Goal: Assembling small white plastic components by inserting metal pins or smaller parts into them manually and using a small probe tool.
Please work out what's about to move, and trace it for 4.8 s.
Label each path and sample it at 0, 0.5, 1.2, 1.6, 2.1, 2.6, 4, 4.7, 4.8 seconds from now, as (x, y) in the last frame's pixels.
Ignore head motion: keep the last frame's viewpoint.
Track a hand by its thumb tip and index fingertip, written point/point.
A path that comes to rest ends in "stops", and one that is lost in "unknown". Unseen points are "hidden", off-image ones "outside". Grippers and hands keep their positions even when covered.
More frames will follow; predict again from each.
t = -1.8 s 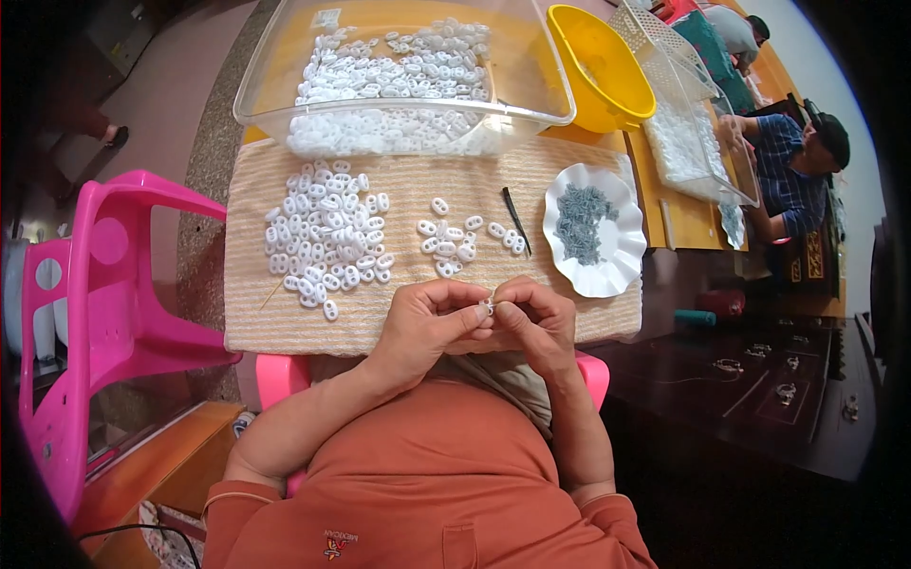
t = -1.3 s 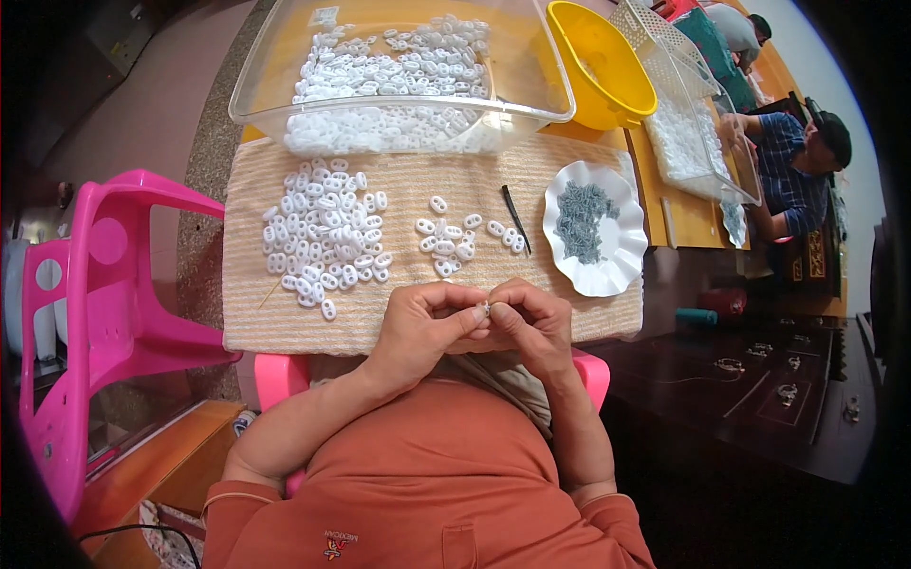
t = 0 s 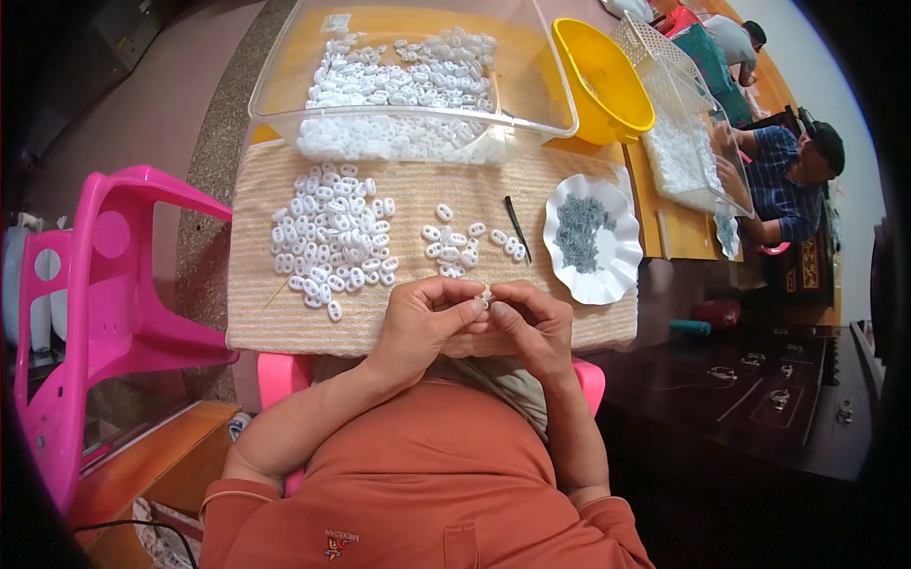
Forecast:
small translucent plastic base: (484, 299) (487, 305) (485, 305) (465, 276) (458, 272) hidden (464, 276) (471, 286) (469, 286)
white oval plastic cap: (468, 257) (468, 257) (468, 257) (473, 257) (478, 255) (493, 263) (490, 278) stops
left hand: (476, 304)/(481, 291) (483, 310)/(488, 297) (480, 309)/(485, 297) (460, 283)/(464, 271) (454, 277)/(454, 264) unknown
right hand: (498, 307)/(493, 290) (498, 304)/(494, 303) (501, 300)/(492, 298) (489, 273)/(482, 252) (496, 267)/(491, 251) (503, 267)/(497, 257) (492, 288)/(487, 265) stops

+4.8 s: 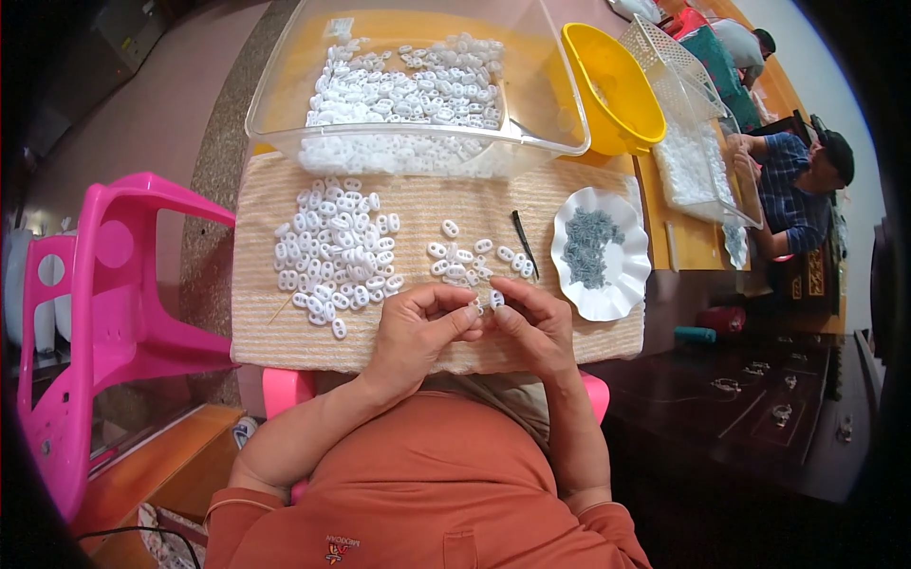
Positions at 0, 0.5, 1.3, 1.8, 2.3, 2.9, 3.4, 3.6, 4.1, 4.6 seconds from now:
white oval plastic cap: (497, 300) (497, 302) (493, 304) (489, 308) (488, 309) (488, 311) (490, 315) (491, 317) (495, 322) (490, 330)
left hand: (470, 311)/(475, 298) (471, 315)/(474, 301) (471, 315)/(476, 302) (473, 315)/(477, 304) (473, 316)/(478, 306) (475, 319)/(479, 305) (477, 321)/(480, 308) (478, 322)/(482, 312) (482, 325)/(481, 314) (482, 332)/(475, 330)
right hand: (499, 311)/(494, 280) (499, 314)/(493, 285) (497, 320)/(489, 292) (494, 322)/(487, 294) (493, 323)/(487, 297) (493, 325)/(486, 297) (493, 327)/(487, 300) (496, 328)/(489, 302) (501, 334)/(492, 305) (493, 345)/(487, 313)

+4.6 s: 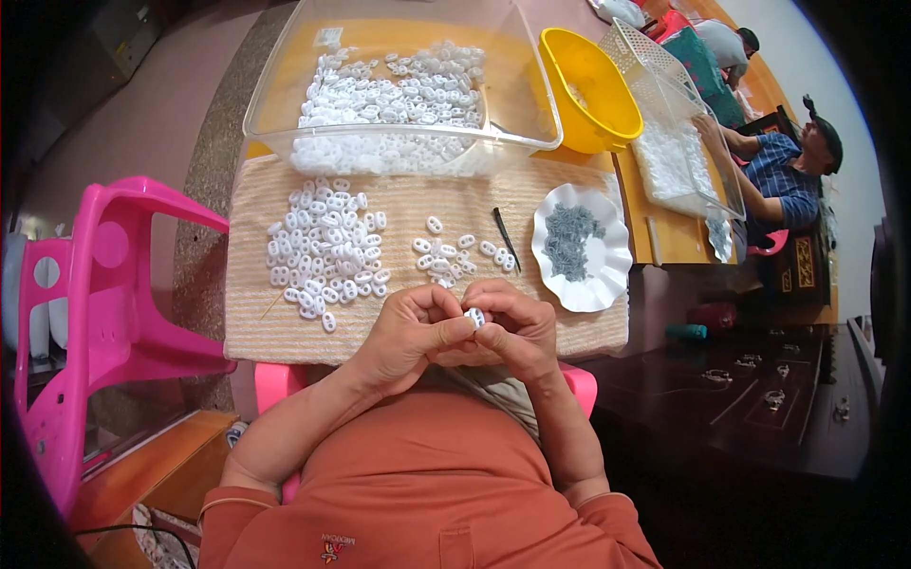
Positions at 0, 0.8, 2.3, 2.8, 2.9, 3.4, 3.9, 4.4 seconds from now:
small translucent plastic base: hidden hidden (460, 286) (480, 319) (484, 325) (483, 323) (479, 318) (477, 317)
left hand: (467, 321)/(461, 320) (463, 306)/(461, 306) (453, 289)/(453, 291) (473, 322)/(474, 318) (475, 327)/(477, 320) (476, 327)/(482, 313) (473, 321)/(477, 311) (472, 315)/(473, 307)
right hand: (478, 334)/(471, 303) (543, 255)/(545, 243) (479, 289)/(480, 278) (488, 328)/(481, 318) (501, 321)/(495, 310) (601, 277)/(603, 260) (598, 275)/(597, 265) (550, 296)/(548, 290)

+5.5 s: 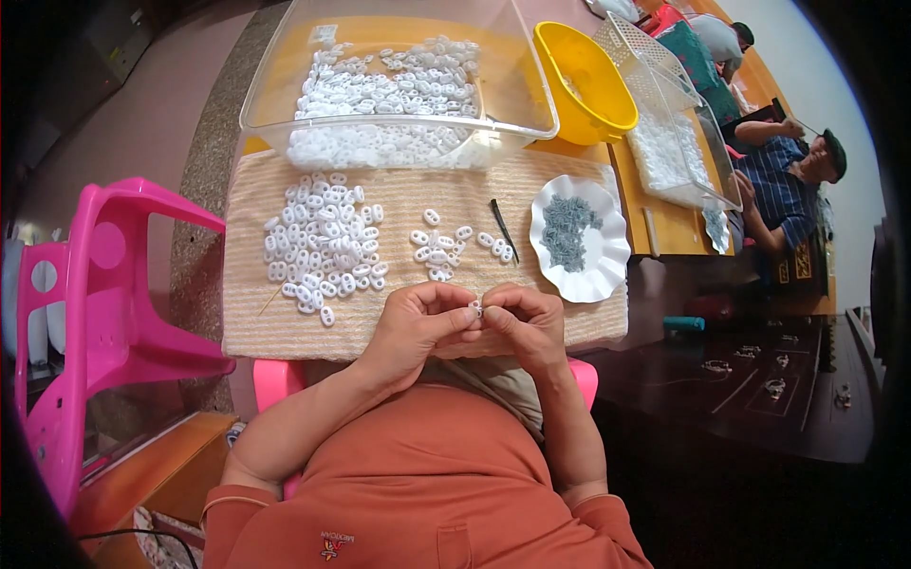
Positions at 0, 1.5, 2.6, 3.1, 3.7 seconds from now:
right hand: (489, 310)/(484, 307) (487, 308)/(481, 305) (485, 309)/(476, 299) (482, 306)/(474, 296) (618, 287)/(616, 265)

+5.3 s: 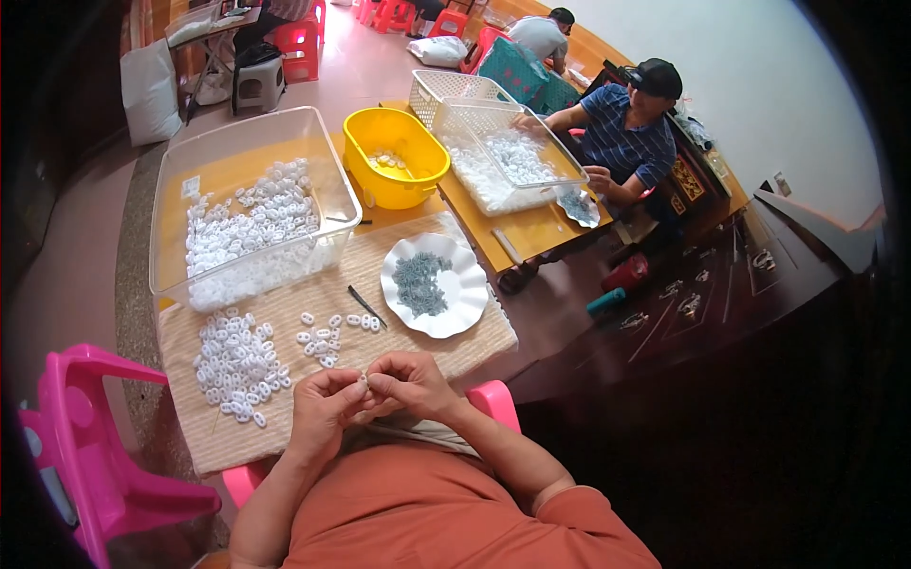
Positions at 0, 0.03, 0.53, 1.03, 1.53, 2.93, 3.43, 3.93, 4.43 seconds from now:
small translucent plastic base: (363, 378) (364, 378) (360, 379) (366, 377) (359, 370) (343, 362) (347, 365) stops
white oval plastic cap: (335, 320) (335, 320) (335, 320) (335, 320) (335, 320) (354, 365) stops
left hand: (359, 384)/(359, 376) (359, 384)/(360, 376) (357, 384)/(358, 378) (362, 382)/(364, 376) (354, 374)/(355, 367) (337, 367)/(336, 357) (341, 370)/(340, 362) (345, 373)/(344, 363) (348, 373)/(348, 364)
right hand: (373, 379)/(368, 380) (373, 378)/(368, 381) (370, 378)/(365, 383) (378, 376)/(372, 378) (376, 344)/(374, 337) (362, 372)/(349, 359) (368, 370)/(357, 356) stops

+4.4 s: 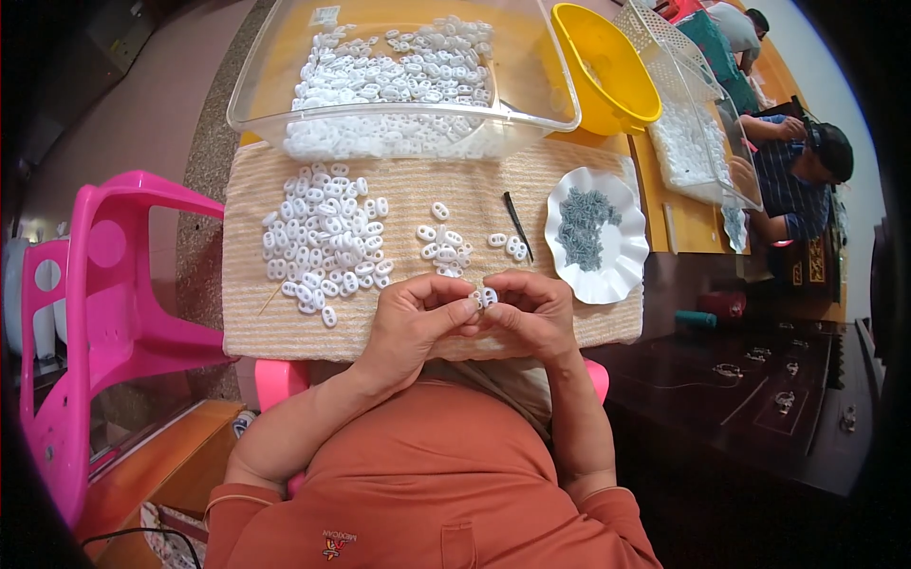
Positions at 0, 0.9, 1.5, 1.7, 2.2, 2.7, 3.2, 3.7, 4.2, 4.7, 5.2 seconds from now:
white oval plastic cap: (488, 297) (488, 302) (488, 308) (490, 309) (489, 314) (486, 323) (472, 317) (474, 311) (482, 315) (600, 194) (673, 110)
left hand: (469, 303)/(473, 291) (473, 308)/(478, 295) (475, 315)/(479, 303) (477, 316)/(481, 305) (482, 317)/(480, 307) (479, 326)/(467, 324) (472, 320)/(459, 315) (470, 310)/(462, 309) (468, 309)/(465, 311) (476, 312)/(477, 309) (477, 310)/(479, 310)
right hand: (489, 309)/(486, 281) (490, 313)/(484, 289) (492, 320)/(487, 295) (493, 322)/(487, 296) (492, 325)/(485, 300) (487, 334)/(482, 309) (477, 330)/(467, 307) (477, 324)/(467, 300) (481, 335)/(486, 306) (593, 257)/(599, 246) (672, 108)/(675, 99)

